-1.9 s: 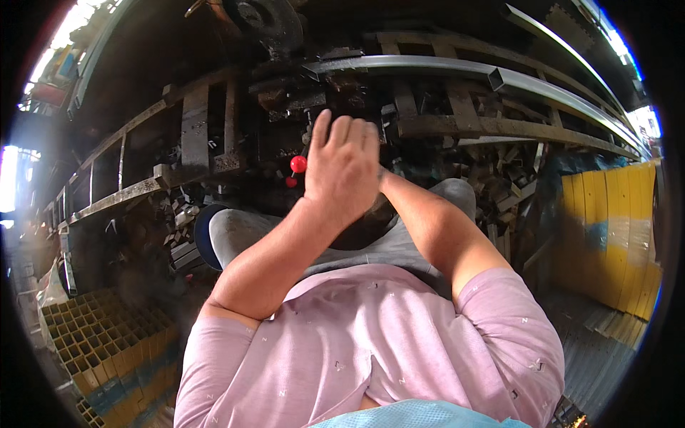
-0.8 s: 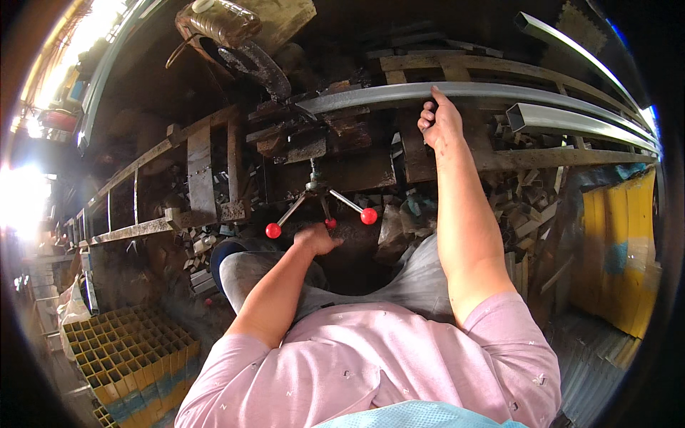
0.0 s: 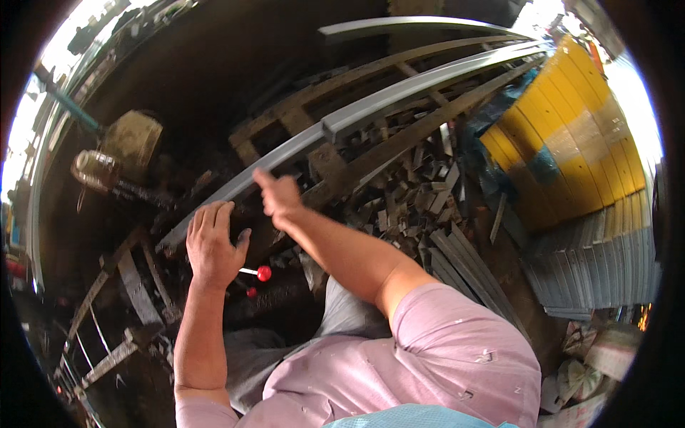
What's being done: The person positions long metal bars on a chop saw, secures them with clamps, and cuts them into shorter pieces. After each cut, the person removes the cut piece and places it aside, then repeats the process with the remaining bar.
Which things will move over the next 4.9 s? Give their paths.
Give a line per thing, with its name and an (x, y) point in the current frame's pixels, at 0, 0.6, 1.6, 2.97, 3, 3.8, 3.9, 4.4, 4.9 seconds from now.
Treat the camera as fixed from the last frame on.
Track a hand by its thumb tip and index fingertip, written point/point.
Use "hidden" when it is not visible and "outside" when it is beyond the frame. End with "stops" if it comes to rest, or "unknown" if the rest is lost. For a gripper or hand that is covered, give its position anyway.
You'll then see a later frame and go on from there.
long square metal tube: (316, 133) (308, 142) (231, 202) (194, 193) (194, 194) (187, 210) (181, 216) (176, 218) (164, 231)
left hand: (241, 233)/(231, 207) (126, 297)/(119, 282) (149, 291)/(137, 268) (127, 269)/(123, 260) (127, 272)/(123, 262) (155, 254)/(152, 246) (146, 262)/(143, 253) (143, 268)/(138, 260) (130, 279)/(123, 271)
right hand: (255, 169)/(264, 188) (293, 140)/(282, 158) (246, 195)/(245, 212) (256, 142)/(276, 131) (251, 145)/(271, 136) (272, 122)/(277, 130) (269, 122)/(276, 132) (281, 123)/(284, 137) (264, 134)/(268, 140)

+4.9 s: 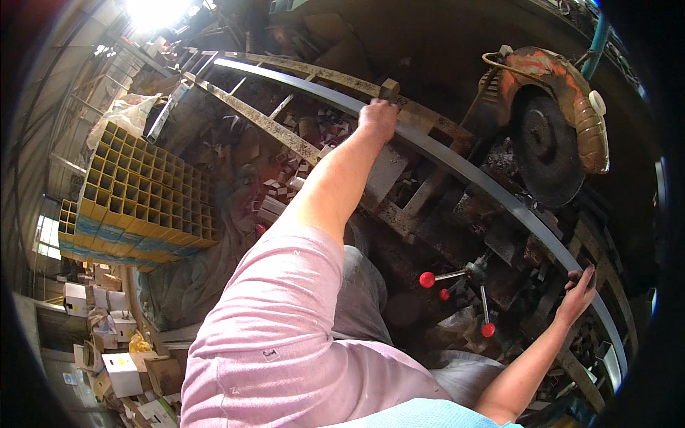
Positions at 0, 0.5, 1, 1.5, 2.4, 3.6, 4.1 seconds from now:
orange chop saw head with teal lever: (548, 107) (548, 107) (548, 107) (548, 107) (548, 107) (548, 107) (559, 117)
left hand: (387, 126)/(390, 113) (404, 132)/(410, 122) (388, 120)/(390, 115) (360, 182)/(363, 161) (445, 277)/(431, 256) (455, 281)/(442, 266) (457, 306)/(440, 295)
right hand: (591, 266)/(582, 263) (589, 266)/(577, 268) (585, 270)/(572, 272) (452, 313)/(484, 298) (464, 297)/(480, 299) (544, 241)/(559, 249) unknown

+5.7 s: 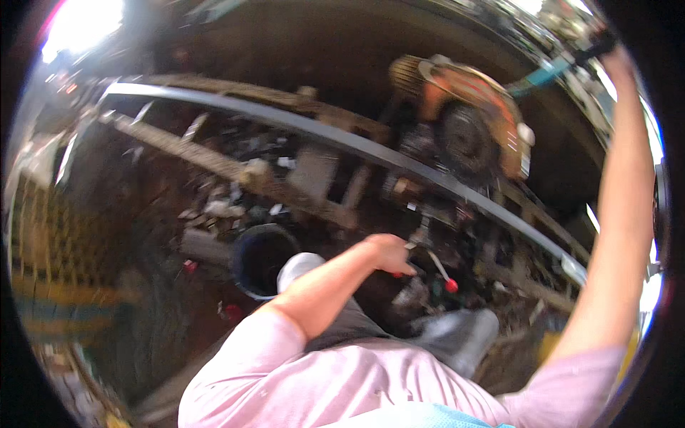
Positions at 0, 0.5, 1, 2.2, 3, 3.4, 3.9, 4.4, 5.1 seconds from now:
left hand: (413, 276)/(393, 264) (414, 272)/(396, 259) (413, 273)/(395, 259) (410, 268)/(387, 251) (409, 267)/(386, 249) (407, 265)/(385, 248) stops

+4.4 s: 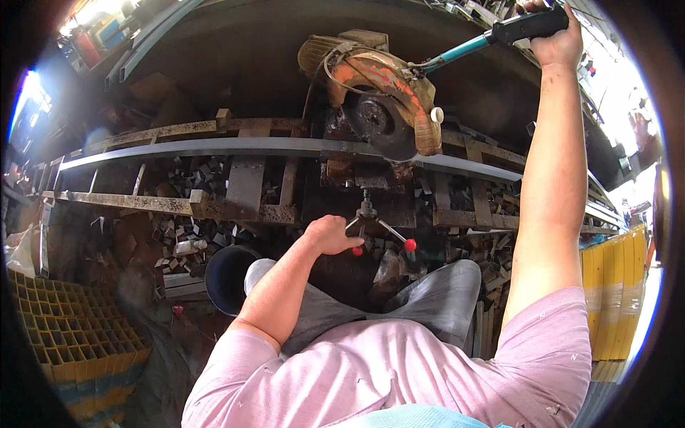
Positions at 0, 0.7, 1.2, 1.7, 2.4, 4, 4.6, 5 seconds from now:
orange chop saw head with teal lever: (383, 94) (384, 102) (390, 104) (406, 109) (405, 109) (409, 112) (393, 96) (358, 78)
right hand: (572, 8)/outside (580, 39)/(561, 24) (586, 64)/(567, 53) (593, 74)/(573, 63) (593, 81)/(569, 62) (589, 90)/(570, 77) (560, 7)/outside outside

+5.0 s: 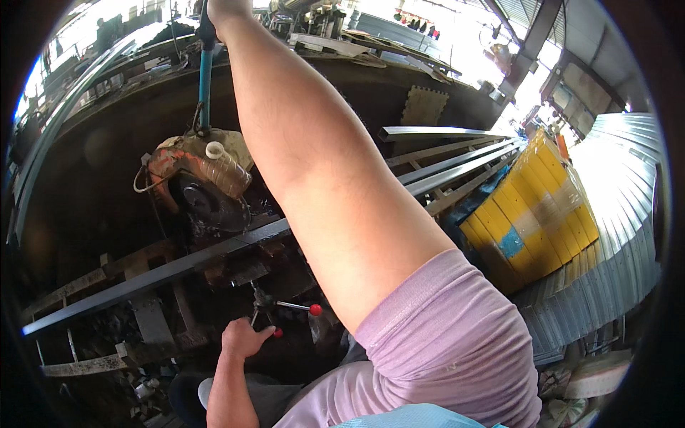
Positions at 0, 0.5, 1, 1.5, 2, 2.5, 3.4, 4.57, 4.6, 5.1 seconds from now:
three-spoke vise handle with red knobs: (263, 302) (285, 298) (264, 299) (259, 297) (249, 303) (253, 298) (252, 297) (257, 295) stops
orange chop saw head with teal lever: (198, 174) (232, 155) (197, 170) stops
left hand: (274, 329)/(250, 329) (284, 329)/(258, 325) (267, 329)/(246, 322) (255, 333)/(224, 317) (277, 318)/(273, 322) (224, 340)/(231, 349) (233, 330)/(230, 336) (244, 332)/(227, 331) (245, 332)/(227, 330) (253, 334)/(232, 327)
right hand: outside outside/(217, 4) (288, 316)/(293, 298) (280, 318)/(287, 310) (285, 291)/(289, 284) (283, 315)/(288, 306) (283, 314)/(293, 310) (279, 311)/(282, 308) stops

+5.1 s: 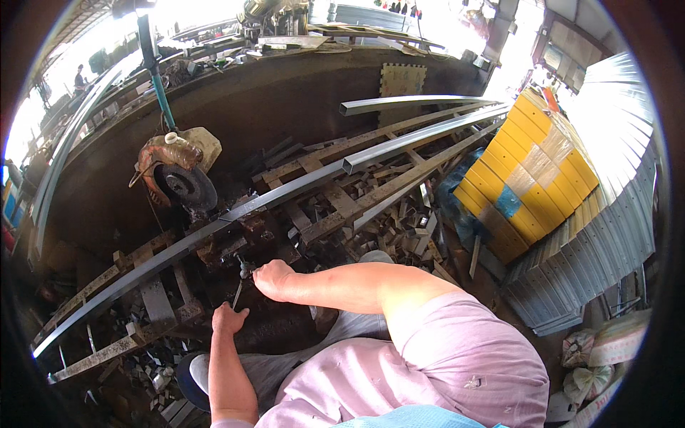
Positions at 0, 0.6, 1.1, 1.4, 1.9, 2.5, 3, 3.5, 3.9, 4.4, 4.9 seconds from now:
shorter square metal tube: (126, 281) (126, 281) (126, 281) (126, 281) (126, 281) (126, 281) (126, 281) (126, 281) (132, 278) (136, 274) (117, 294)
left hand: (245, 313)/(227, 310) (246, 314)/(228, 311) (245, 314)/(227, 311) (246, 314)/(228, 311) (250, 311)/(233, 309) (244, 305)/(236, 312) (246, 310)/(239, 312) (222, 334)/(218, 334) (156, 268)/(160, 272) (149, 267)/(152, 267) (147, 276)/(151, 277)
right hand: (261, 286)/(263, 280) (259, 287)/(264, 280) (257, 285)/(258, 279) (252, 280)/(260, 282) (253, 269)/(261, 281) (279, 282)/(281, 290) (277, 277)/(284, 285) (266, 277)/(270, 276) (256, 267)/(262, 274) (259, 255)/(267, 266) (250, 273)/(240, 263)

